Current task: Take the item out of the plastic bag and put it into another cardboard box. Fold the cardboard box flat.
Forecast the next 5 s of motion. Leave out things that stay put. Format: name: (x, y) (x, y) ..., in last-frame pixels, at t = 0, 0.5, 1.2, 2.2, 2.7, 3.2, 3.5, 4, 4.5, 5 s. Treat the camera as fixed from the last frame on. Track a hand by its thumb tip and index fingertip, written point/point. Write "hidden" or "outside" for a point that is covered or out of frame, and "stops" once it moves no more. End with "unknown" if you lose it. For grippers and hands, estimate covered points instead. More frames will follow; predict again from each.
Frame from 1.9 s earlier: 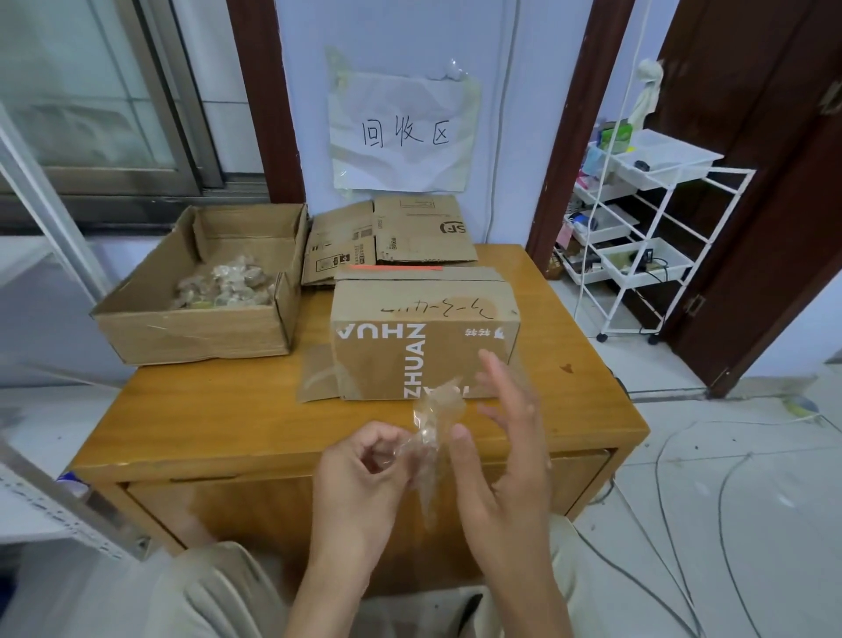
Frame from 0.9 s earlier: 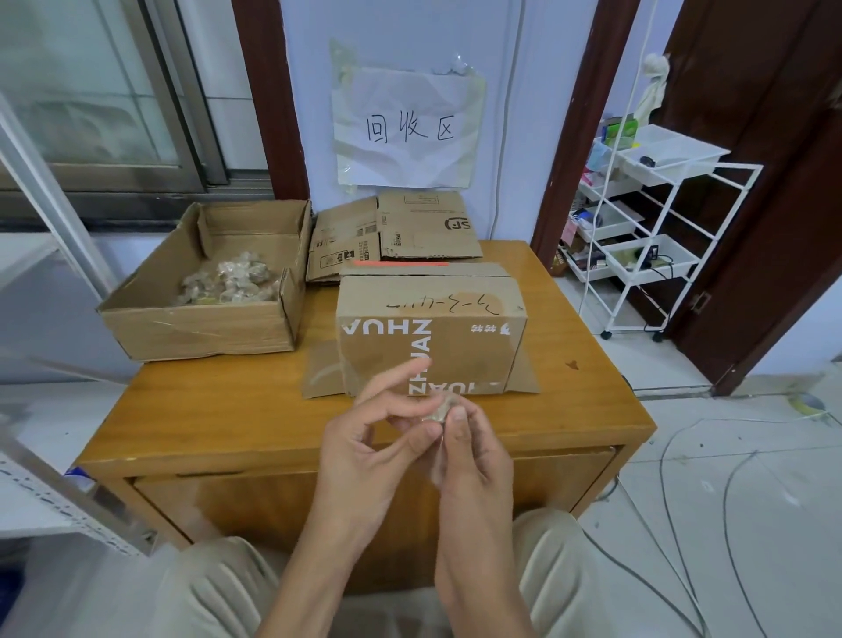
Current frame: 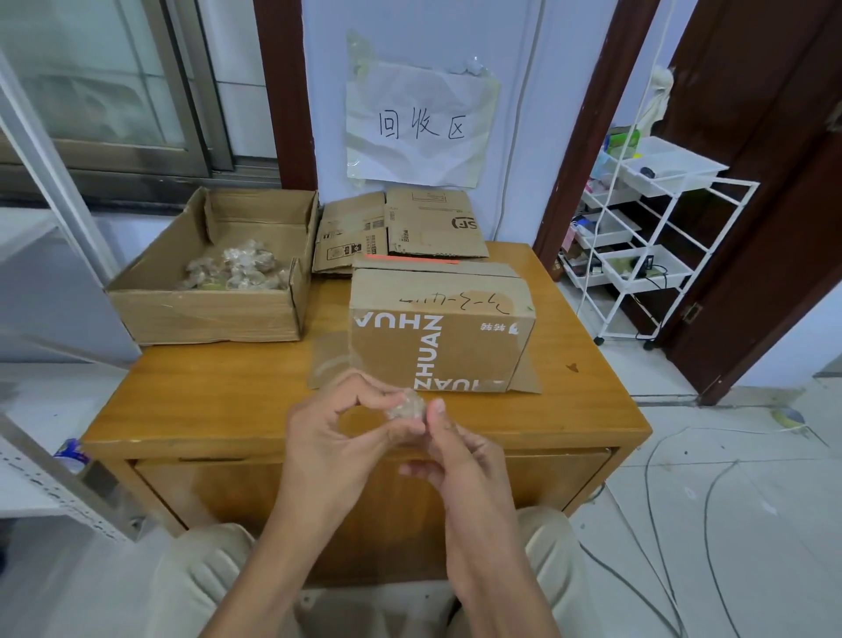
crumpled clear plastic tape: (407, 408) (343, 395) (221, 221) hidden hidden hidden hidden hidden hidden hidden
small cardboard box with white ZHUAN lettering: (438, 329) (438, 329) (438, 329) (438, 329) (437, 355) (423, 351) (422, 357) (422, 347) (435, 355) (436, 349)
left hand: (425, 424)/(407, 412) (331, 389)/(339, 403) (129, 256)/(137, 227) (351, 263)/(359, 235) (448, 270)/(421, 268) (347, 264)/(350, 241) (362, 294)/(369, 293) (428, 284)/(408, 298) (440, 385)/(397, 267) (445, 377)/(395, 260)
right hand: (429, 400)/(385, 418) (334, 405)/(325, 349) (214, 234)/(196, 209) (397, 241)/(386, 239) (470, 272)/(477, 296) (499, 343)/(500, 302) (486, 335)/(473, 309) (457, 275)/(497, 317) (461, 235)/(495, 244) (456, 242)/(481, 266)

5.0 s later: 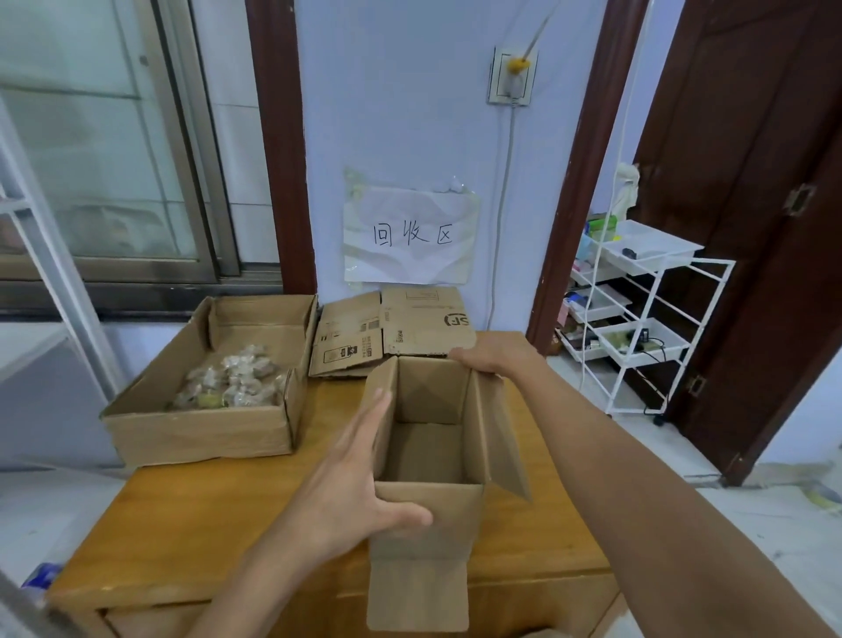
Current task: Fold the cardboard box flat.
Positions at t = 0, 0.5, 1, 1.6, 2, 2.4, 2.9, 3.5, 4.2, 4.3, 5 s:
small cardboard box with white ZHUAN lettering: (432, 463) (461, 452) (478, 456) (447, 477) (444, 473) (449, 476) (446, 458) (399, 281) (394, 339) stops
left hand: (438, 509)/(385, 382) (372, 526)/(430, 599) (413, 447)/(370, 415) (428, 465)/(408, 443) (436, 465)/(414, 422) (439, 468)/(413, 424) (419, 411)/(401, 394) (390, 242)/(372, 235) (398, 335)/(379, 315) stops
right hand: (447, 348)/(474, 367) (504, 381)/(524, 398) (584, 483)/(564, 478) (466, 439)/(473, 430) (456, 447)/(469, 416) (462, 445)/(484, 419) (476, 436)/(492, 410) (425, 265)/(434, 261) (412, 330)/(419, 317) stops

